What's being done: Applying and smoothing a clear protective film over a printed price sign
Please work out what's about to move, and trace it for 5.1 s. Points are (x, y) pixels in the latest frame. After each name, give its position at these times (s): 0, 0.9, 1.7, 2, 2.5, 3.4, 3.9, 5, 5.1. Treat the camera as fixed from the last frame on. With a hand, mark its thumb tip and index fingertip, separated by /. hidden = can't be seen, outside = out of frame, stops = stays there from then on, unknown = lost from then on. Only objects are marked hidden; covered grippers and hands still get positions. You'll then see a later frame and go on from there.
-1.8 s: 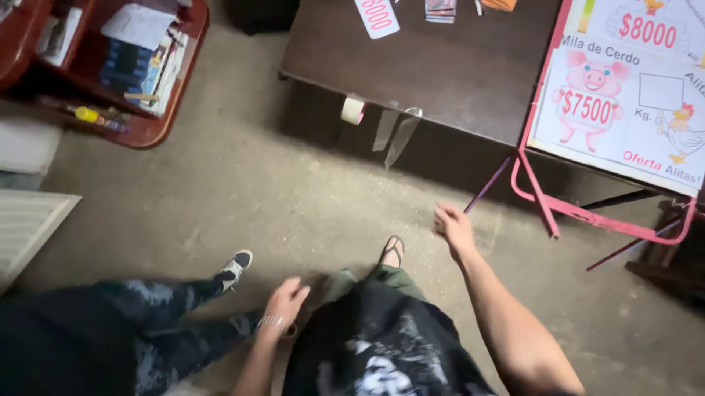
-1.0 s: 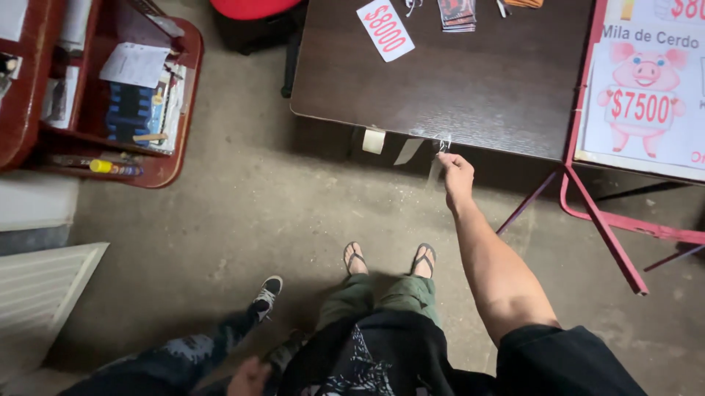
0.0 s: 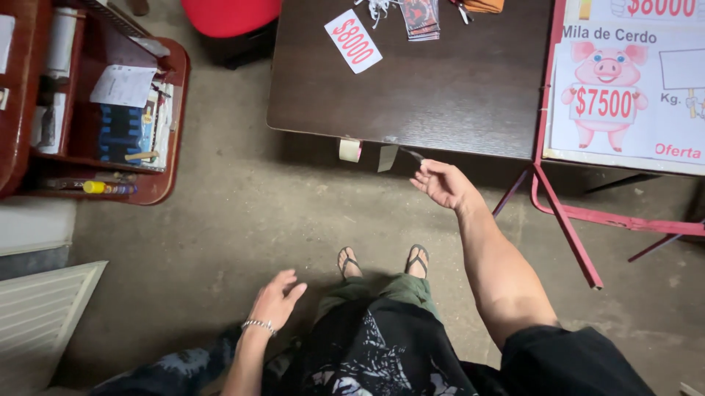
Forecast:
clear tape scrap: (414, 157) (449, 206) (545, 166) (497, 149) (399, 119) hidden hidden (339, 110) (339, 110)
left hand: (303, 287)/(294, 273) (453, 199)/(456, 201) (538, 102)/(542, 114) (499, 15)/(493, 38) (388, 85)/(378, 73) (459, 225)/(455, 187) (356, 152)/(367, 168) (374, 174)/(370, 168) (386, 175)/(369, 162)
right hand: (424, 166)/(426, 167) (442, 219)/(450, 196) (538, 212)/(689, 196) (502, 257)/(536, 236) (439, 196)/(429, 152) (446, 191)/(390, 196) (435, 157)/(399, 166) (456, 222)/(451, 231) (466, 229)/(459, 238)

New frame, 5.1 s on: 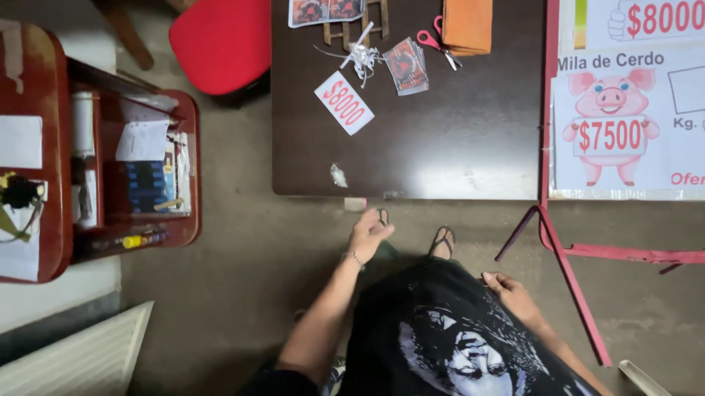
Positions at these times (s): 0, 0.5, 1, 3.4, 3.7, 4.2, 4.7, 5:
long clear tape strip: hidden (389, 198) (400, 208) outside outside outside outside (704, 119)
left hand: (393, 226)/(376, 210) (388, 199)/(383, 199) (394, 211)/(397, 210) outside/(616, 381) (605, 318)/(600, 311) (566, 205)/(556, 191) (582, 149)/(581, 154) (574, 130)/(564, 121)
right hand: (479, 273)/(475, 279) (555, 332)/(554, 333) (535, 328)/(529, 330) outside outside outside outside outside

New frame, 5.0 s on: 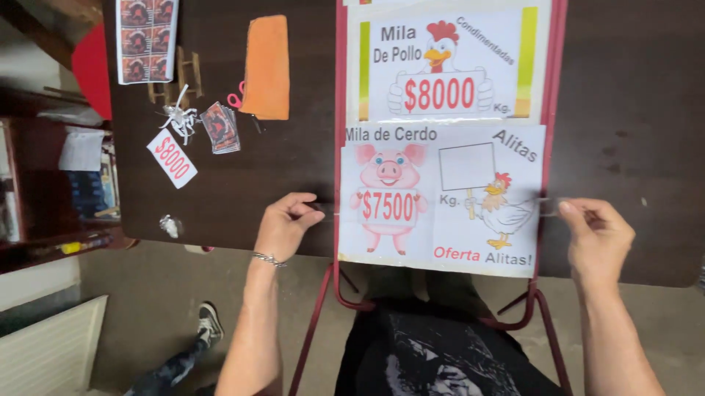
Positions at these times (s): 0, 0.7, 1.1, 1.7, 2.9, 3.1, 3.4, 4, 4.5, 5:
long clear tape strip: (441, 209) (432, 221) (438, 225) (448, 184) (444, 163) (444, 165) (444, 163) stops
left hand: (320, 214)/(317, 203) (315, 229)/(314, 218) (319, 223)/(318, 223) (332, 178)/(332, 179) (340, 166)/(341, 171) (342, 165)/(342, 171) (345, 163)/(345, 170) stops
right hand: (562, 206)/(568, 205) (557, 220)/(560, 226) (566, 225)/(566, 231) (574, 185)/(573, 194) (559, 172)/(559, 182) (557, 168)/(557, 181) (557, 165)/(557, 178) stops

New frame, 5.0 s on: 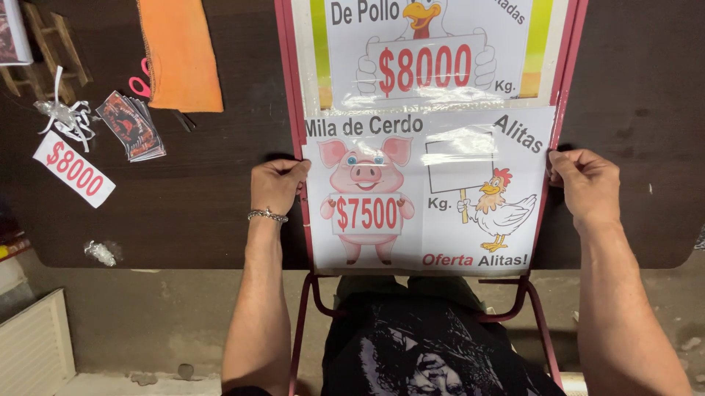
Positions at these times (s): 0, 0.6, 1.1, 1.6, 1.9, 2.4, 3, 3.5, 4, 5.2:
left hand: (308, 163)/(307, 169) (309, 161)/(308, 172) (307, 167)/(306, 179) (315, 164)/(283, 151) (417, 188)/(407, 141) (455, 231)/(435, 165) (450, 220)/(414, 159) (419, 211)/(379, 158) (384, 210)/(335, 167) (468, 228)/(448, 161)

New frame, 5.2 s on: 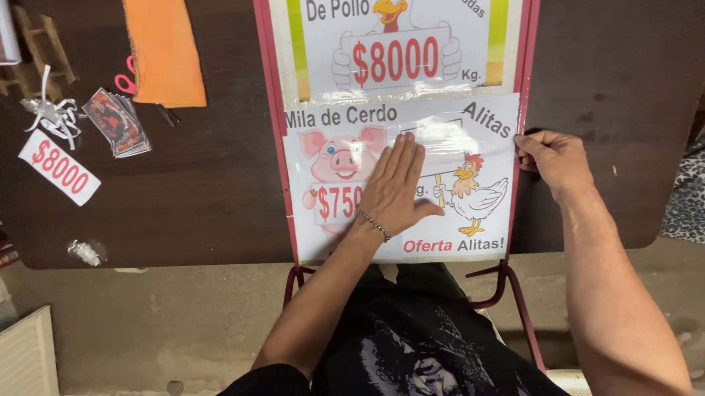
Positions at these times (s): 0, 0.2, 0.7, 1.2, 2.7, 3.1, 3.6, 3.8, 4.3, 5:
left hand: (444, 212)/(421, 146) (459, 219)/(440, 150) (501, 230)/(494, 156) (509, 227)/(504, 156) (512, 210)/(488, 155) (517, 204)/(491, 143) (520, 213)/(499, 143) (520, 218)/(502, 146) (523, 222)/(510, 144) (519, 221)/(508, 144)
right hand: (518, 138)/(520, 148) (517, 138)/(517, 147) (517, 144)/(516, 145) (515, 147)/(515, 145) (513, 151)/(516, 151) (517, 148)/(515, 147) (516, 148)/(514, 145) (514, 150)/(514, 146) (515, 153)/(524, 145) (533, 162)/(539, 158)

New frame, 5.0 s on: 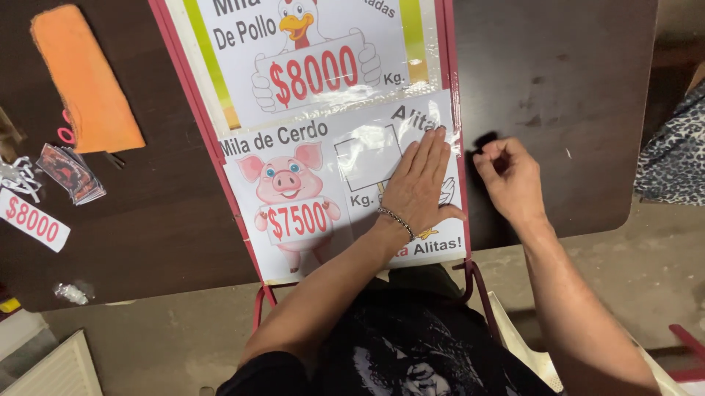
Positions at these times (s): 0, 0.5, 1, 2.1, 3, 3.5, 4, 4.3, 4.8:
left hand: (469, 223)/(449, 144) (478, 219)/(449, 143) (489, 207)/(449, 136) (484, 201)/(454, 130) (493, 215)/(457, 148) (478, 215)/(461, 153) (467, 215)/(462, 156) (505, 226)/(478, 173) (452, 139)/(420, 90)
right hand: (479, 160)/(485, 154) (491, 163)/(494, 157) (549, 115)/(584, 89) (545, 116)/(573, 91) stops

